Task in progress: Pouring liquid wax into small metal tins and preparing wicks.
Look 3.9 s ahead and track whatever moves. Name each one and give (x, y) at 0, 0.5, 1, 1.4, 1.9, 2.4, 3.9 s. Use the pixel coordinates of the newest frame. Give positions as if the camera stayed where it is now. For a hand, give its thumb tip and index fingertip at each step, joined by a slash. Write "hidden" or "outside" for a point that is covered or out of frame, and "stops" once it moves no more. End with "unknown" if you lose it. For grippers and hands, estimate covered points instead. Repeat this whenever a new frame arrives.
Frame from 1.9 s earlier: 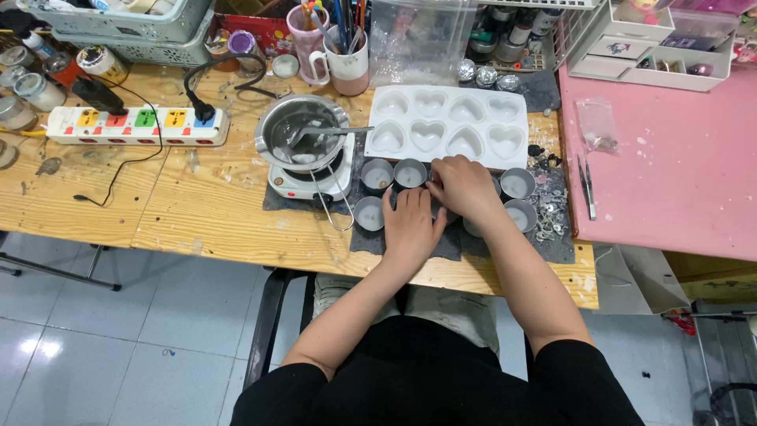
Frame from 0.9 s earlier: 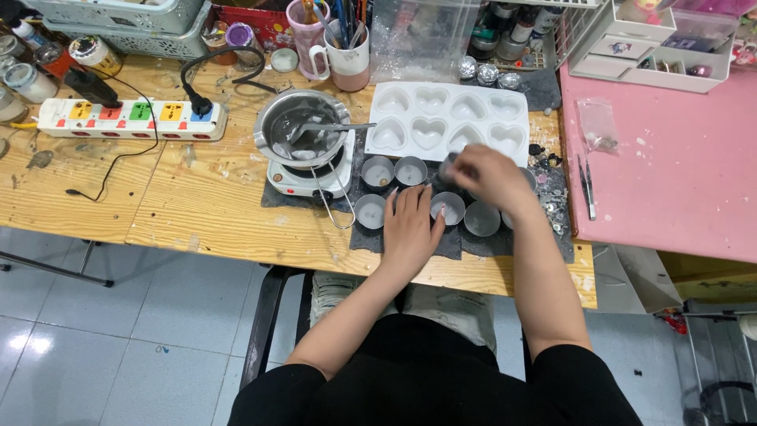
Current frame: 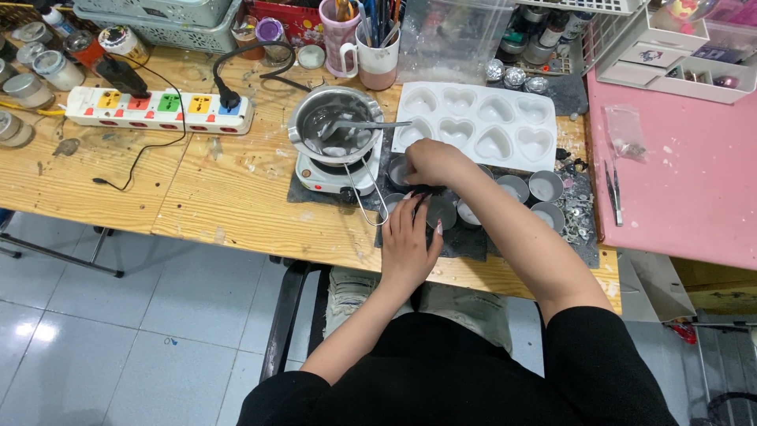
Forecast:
right hand: (411, 183)/(416, 173) (415, 174)/(417, 167) (412, 168)/(411, 164) (409, 169)/(411, 166) (408, 169)/(412, 168) (411, 166)/(412, 164) (409, 174)/(412, 168)

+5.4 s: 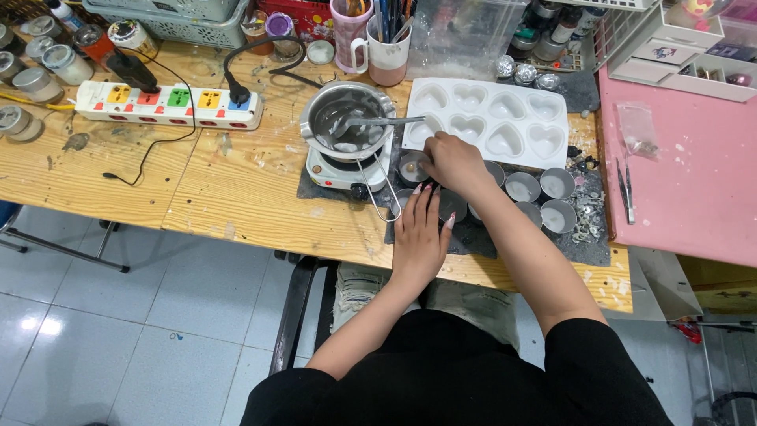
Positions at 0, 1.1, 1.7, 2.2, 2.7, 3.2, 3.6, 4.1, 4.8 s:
small round metal tin: (413, 168) (413, 164) (418, 162) (457, 115) (487, 159) (505, 154) (448, 157) (419, 163) (419, 163)
small round metal tin: (402, 202) (402, 202) (402, 202) (402, 202) (402, 202) (402, 202) (412, 199) (411, 202) (420, 192)
left hand: (451, 224)/(435, 193) (439, 224)/(411, 198) (436, 221)/(411, 189) (436, 220)/(411, 187) (460, 167)/(464, 146) (483, 147)/(495, 141) (451, 218)/(435, 186) (426, 224)/(432, 206) (423, 222)/(436, 208)
right hand: (423, 166)/(432, 158) (411, 187)/(417, 173) (423, 164)/(423, 161) (470, 103)/(472, 111) (482, 186)/(490, 179) (489, 180)/(529, 125) (447, 183)/(450, 132) (464, 144)/(464, 119) (461, 131)/(464, 130)

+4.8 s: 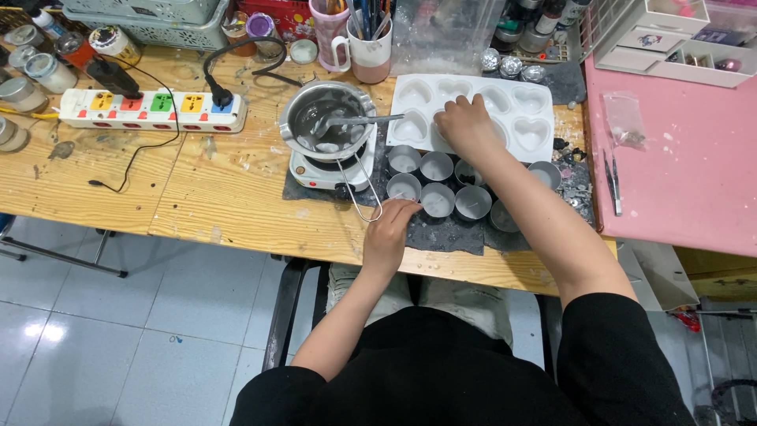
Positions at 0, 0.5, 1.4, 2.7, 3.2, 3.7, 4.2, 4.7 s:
left hand: (406, 220)/(417, 205) (432, 215)/(422, 183) (455, 158)/(433, 128) (451, 165)/(438, 137) (453, 167)/(439, 138) (441, 158)/(438, 135) (436, 158)/(437, 139) (436, 154)/(434, 133)
right hand: (443, 127)/(446, 126) (452, 136)/(455, 132) (441, 129)/(439, 125) (451, 117)/(454, 123) (466, 127)/(467, 118) (443, 130)/(449, 125) (445, 132)/(448, 130) (442, 129)/(444, 135)

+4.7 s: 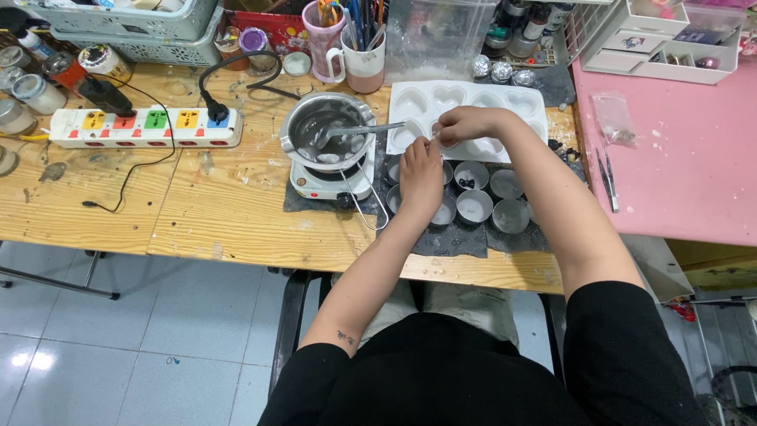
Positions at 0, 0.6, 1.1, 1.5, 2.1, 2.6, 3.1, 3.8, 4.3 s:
small black wax scrap: (467, 183) (467, 183) (467, 183) (467, 183) hidden hidden hidden (475, 179) (472, 163)
left hand: (435, 162)/(432, 141) (438, 163)/(433, 142) (451, 165)/(441, 141) (468, 172)/(471, 157) (470, 200)/(475, 164) (469, 203)/(473, 167) (473, 213)/(474, 151) (472, 195)/(473, 147) (453, 143)/(483, 146)
right hand: (439, 136)/(441, 142) (439, 141)/(444, 136) (548, 154)/(562, 148) (570, 158)/(587, 150) (483, 181)/(481, 172) (477, 171)/(478, 167) (479, 182)/(493, 165) (472, 191)/(496, 162) (473, 188)/(503, 149)

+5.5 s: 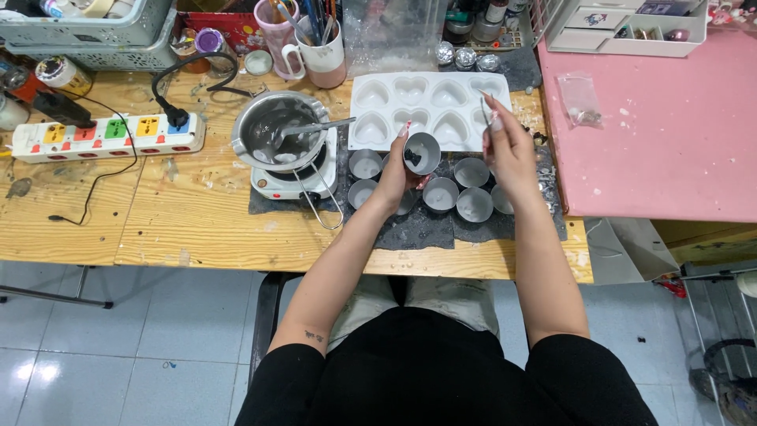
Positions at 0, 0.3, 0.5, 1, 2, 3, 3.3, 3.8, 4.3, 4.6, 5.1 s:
small round metal tin: (421, 153) (420, 153) (418, 156) (419, 163) (420, 163) (422, 157) (423, 156) (439, 144) (439, 156) (443, 163) (442, 168)
metal tweezers: (488, 124) (476, 139) (477, 141) (475, 166) (458, 154) (462, 159) (462, 157) (598, 117) (585, 130) (606, 124) (597, 132)
small black wax scrap: (413, 156) (412, 156) (410, 157) (411, 162) (412, 166) (414, 161) (461, 143) (540, 114) hidden hidden hidden
left hand: (402, 130)/(427, 145) (402, 130)/(427, 158) (401, 131)/(425, 164) (403, 138)/(428, 151) (404, 140)/(428, 154) (401, 132)/(425, 146) (405, 138)/(422, 136) (439, 148)/(431, 120) (448, 175)/(436, 132) (448, 182)/(441, 140) (457, 202)/(454, 156)
right hand: (496, 116)/(488, 100) (483, 132)/(475, 119) (536, 167)/(461, 113) (462, 154)/(459, 139) (454, 148)/(456, 157) (449, 154)/(457, 156) (452, 151)/(460, 155) (588, 103)/(589, 116) (574, 128)/(581, 134) (598, 116)/(602, 114) (592, 130)/(593, 110)

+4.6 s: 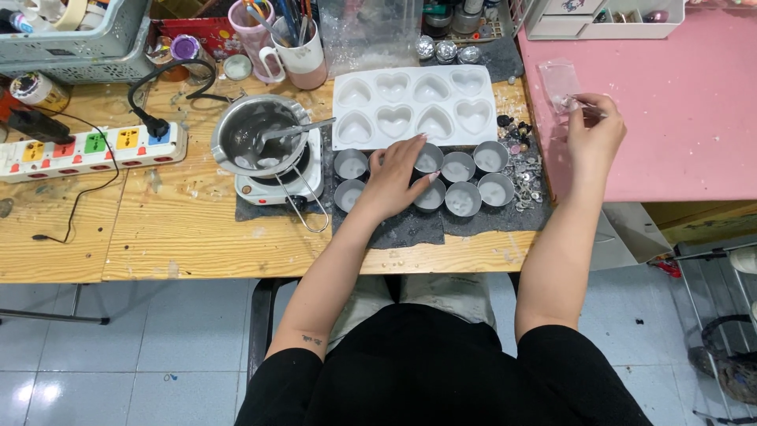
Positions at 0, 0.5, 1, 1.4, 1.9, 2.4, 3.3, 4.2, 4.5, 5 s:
metal tweezers: (585, 109) (577, 116) (569, 140) (582, 149) stops
small clear zip bag: (561, 85) (561, 85) (561, 85) (561, 85) (561, 85) (561, 85) (566, 84) (435, 97) (445, 99) (446, 114)
left hand: (434, 178)/(423, 136) (443, 197)/(437, 151) (439, 178)/(438, 150) (448, 148)/(463, 127) (463, 135)/(453, 104) (432, 115)/(429, 124) (467, 154)/(468, 138) (455, 114)/(419, 67) (456, 118)/(440, 75) (449, 138)/(454, 92)
right hand: (577, 102)/(581, 99) (573, 116)/(572, 96) (563, 170)/(566, 145) (495, 119)/(508, 119) (482, 93)/(480, 92) (489, 129)/(491, 111) (554, 106)/(573, 80) (472, 135)/(468, 114) (539, 83)/(538, 70) (503, 83)/(512, 70)

